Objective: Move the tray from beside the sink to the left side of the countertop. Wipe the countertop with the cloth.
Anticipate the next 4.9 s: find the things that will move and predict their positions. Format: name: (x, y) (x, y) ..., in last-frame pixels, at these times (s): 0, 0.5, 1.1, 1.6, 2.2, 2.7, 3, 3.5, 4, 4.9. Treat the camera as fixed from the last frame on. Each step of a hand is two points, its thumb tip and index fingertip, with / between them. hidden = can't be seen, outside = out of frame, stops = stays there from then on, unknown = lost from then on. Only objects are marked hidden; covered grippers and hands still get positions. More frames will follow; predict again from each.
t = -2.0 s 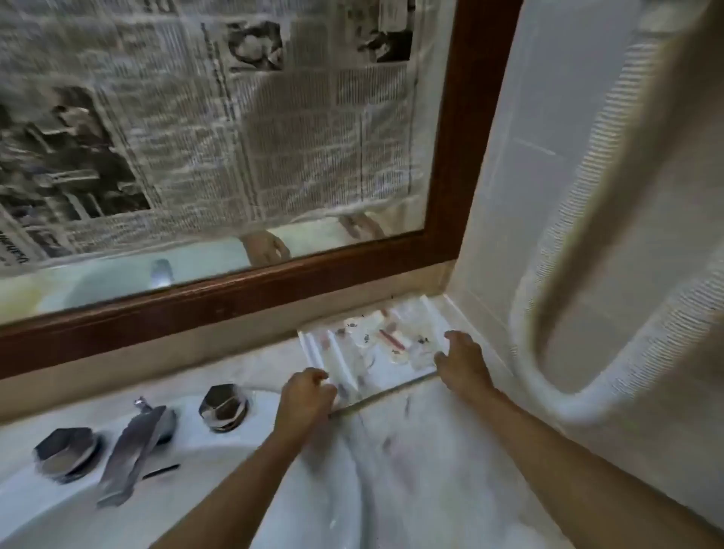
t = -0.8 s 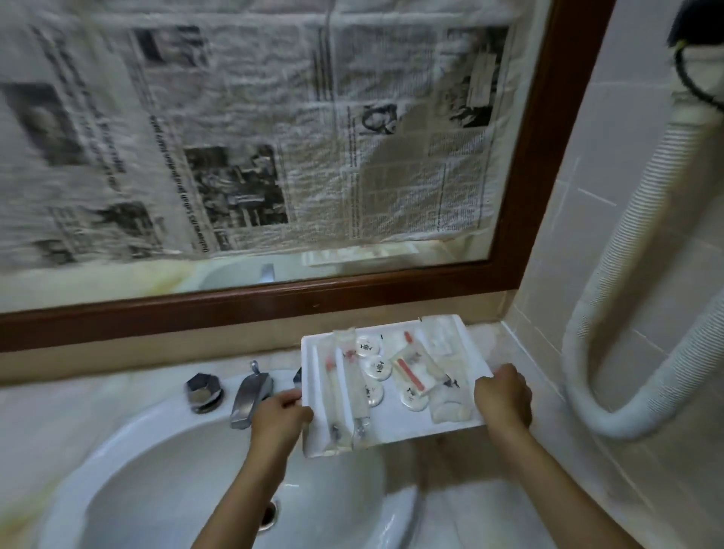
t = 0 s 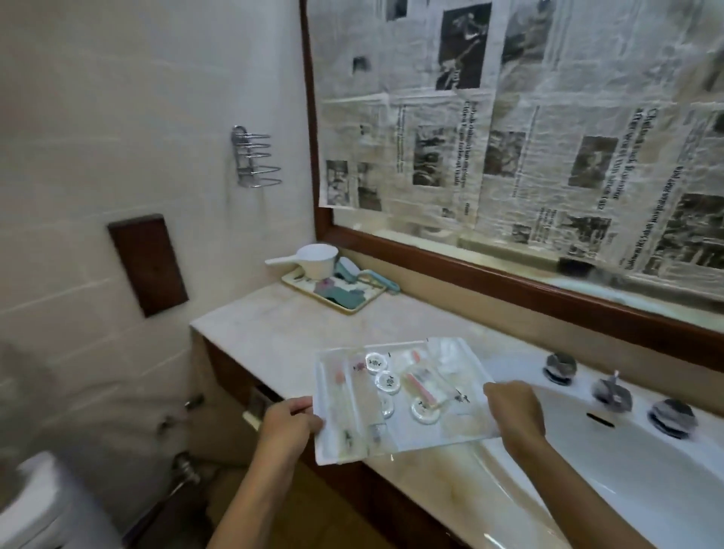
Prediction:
white tray of toiletries: (404, 397) (283, 366) (261, 349) (262, 337) (259, 328) (251, 326) stops
green cloth: (343, 297) (343, 297) (343, 297) (343, 297) (343, 297) (336, 295) (338, 296) (367, 292) (437, 340) (431, 347)
left hand: (322, 427)/(323, 407) (214, 385)/(210, 371) (216, 353)/(213, 342) (222, 338)/(217, 340) (238, 322)/(224, 308) (299, 339)/(306, 330) (300, 342)/(307, 331) (299, 338)/(306, 330) (322, 333)/(326, 323) (340, 329)/(338, 322)
right hand: (491, 394)/(492, 402) (336, 333)/(342, 334) (291, 305)/(297, 305) (276, 291)/(284, 292) (300, 296)/(303, 292) (329, 296)/(338, 288) (334, 297)/(339, 299) (372, 284)/(366, 291) (432, 339)/(439, 345) (421, 346)/(424, 335)

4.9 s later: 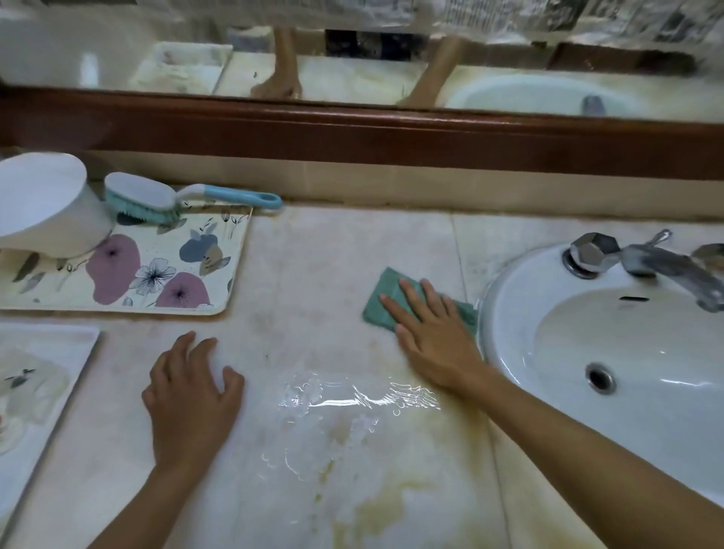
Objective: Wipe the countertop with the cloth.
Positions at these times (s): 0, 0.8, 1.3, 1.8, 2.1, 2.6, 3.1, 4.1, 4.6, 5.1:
green cloth: (405, 303) (414, 312) (388, 428) (295, 475) (357, 366) (363, 507) (346, 541) (375, 293) (424, 308) (460, 456)
left hand: (228, 372)/(211, 346) (225, 373)/(207, 347) (226, 374)/(211, 347) (214, 389)/(208, 350) (216, 392)/(207, 353) (214, 391)/(208, 354) (217, 389)/(209, 351) (299, 372)/(304, 345) stops
right hand: (401, 323)/(388, 291) (404, 330)/(396, 298) (377, 467)/(358, 423) (270, 531)/(254, 478) (332, 389)/(335, 349) outside/(324, 503) outside/(305, 537) (360, 316)/(355, 285) (409, 329)/(406, 298) (437, 489)/(431, 436)

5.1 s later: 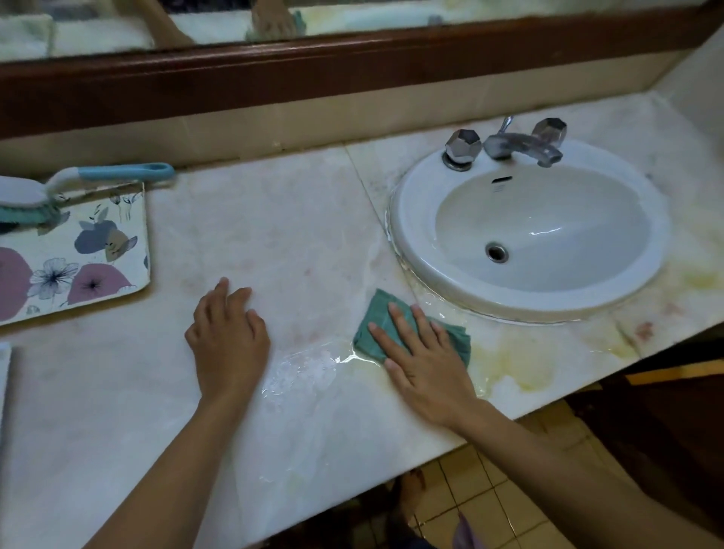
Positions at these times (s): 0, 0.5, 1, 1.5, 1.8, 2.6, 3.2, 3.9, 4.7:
green cloth: (402, 331) (375, 267) (376, 375) (377, 363) (390, 302) (384, 357) (459, 338) (608, 347) (669, 318)
left hand: (249, 316)/(244, 295) (248, 317)/(244, 295) (249, 320)/(244, 296) (250, 321)/(245, 296) (251, 318)/(241, 295) (312, 317)/(306, 289) (322, 322)/(320, 296) (350, 330)/(342, 307) (544, 268)/(518, 290)
right hand: (389, 357)/(375, 322) (367, 287)/(360, 257) (366, 407)/(350, 368) (353, 387)/(351, 343) (372, 320)/(375, 285) (360, 390)/(350, 350) (437, 356)/(430, 319) (595, 358)/(591, 327) (649, 326)/(651, 296)

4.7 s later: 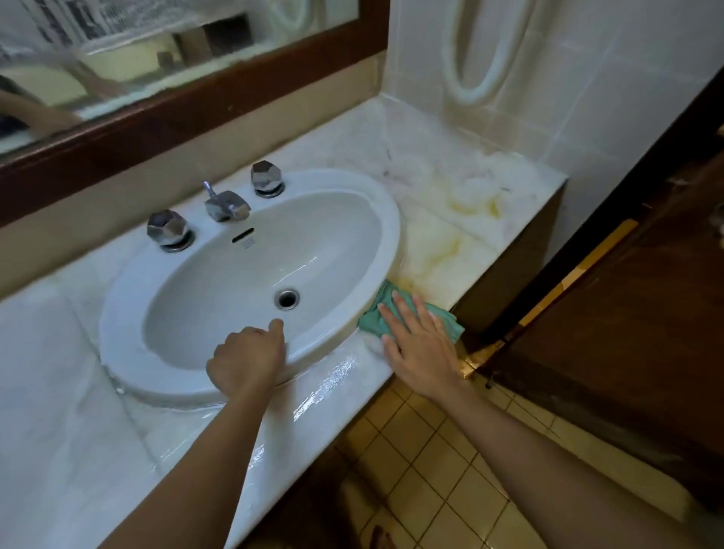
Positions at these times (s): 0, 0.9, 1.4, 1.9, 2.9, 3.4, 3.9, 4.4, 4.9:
green cloth: (404, 316) (455, 254) (538, 165) (451, 157) (443, 205) (457, 173) (500, 169) (512, 169) (445, 188)
left hand: (266, 324)/(268, 350) (371, 242)/(365, 236) (402, 212)/(378, 205) (399, 212)/(376, 206) (388, 213)/(378, 205) stops
right hand: (387, 333)/(385, 300) (445, 262)/(434, 249) (546, 173)/(534, 173) (438, 158)/(436, 146) (438, 222)/(421, 203) (446, 184)/(438, 167) (486, 175)/(482, 158) (497, 174)/(491, 157) (436, 200)/(424, 182)

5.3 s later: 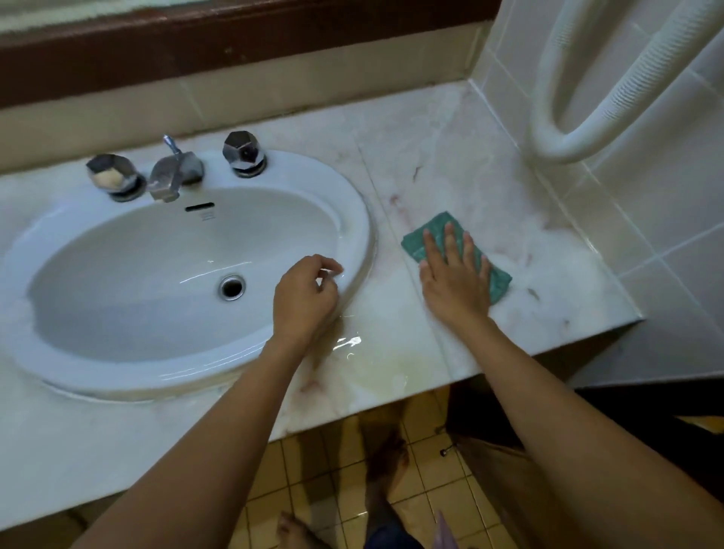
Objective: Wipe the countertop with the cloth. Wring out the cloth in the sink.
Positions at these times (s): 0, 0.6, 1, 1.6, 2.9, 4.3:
green cloth: (452, 254) (270, 414) (196, 441) outside (33, 463) (191, 263)
left hand: (325, 279)/(338, 269) (70, 485)/(77, 452) outside outside outside (151, 253)/(156, 235)
right hand: (426, 262)/(432, 230) (241, 437)/(254, 380) (177, 480)/(176, 425) outside (15, 505)/(9, 462) (168, 297)/(164, 286)

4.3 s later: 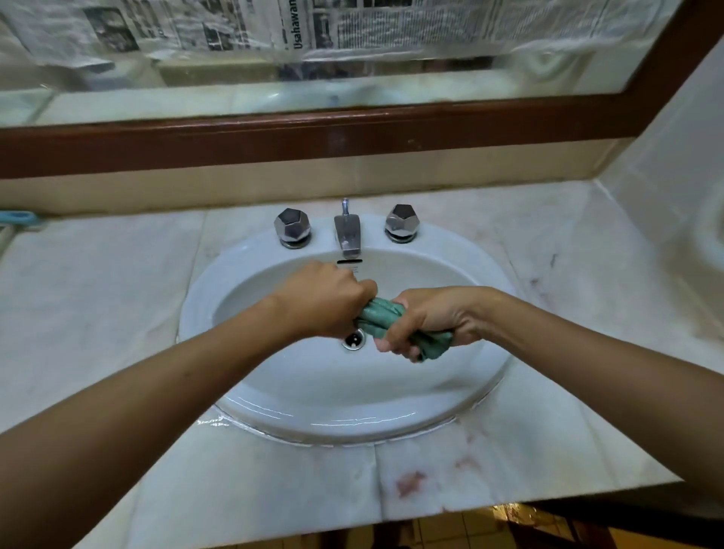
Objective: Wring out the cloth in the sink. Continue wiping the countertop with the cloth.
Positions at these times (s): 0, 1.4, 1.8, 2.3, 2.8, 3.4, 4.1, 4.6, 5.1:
green cloth: (398, 325) (350, 315) (359, 314) (345, 282) (365, 299) (472, 415) (636, 353) (649, 302) (546, 248)
left hand: (355, 308)/(358, 292) (333, 334)/(330, 300) (338, 320)/(325, 295) (344, 329)/(330, 306) (350, 306)/(341, 294) (425, 367)/(476, 345) (511, 310)/(498, 280) stops
right hand: (383, 354)/(387, 345) (356, 337)/(349, 320) (357, 357)/(362, 346) (372, 288)/(351, 243) (352, 336)/(378, 309) (472, 384)/(451, 375) (625, 362)/(617, 348) (631, 301)/(636, 284) (529, 252)/(525, 232)

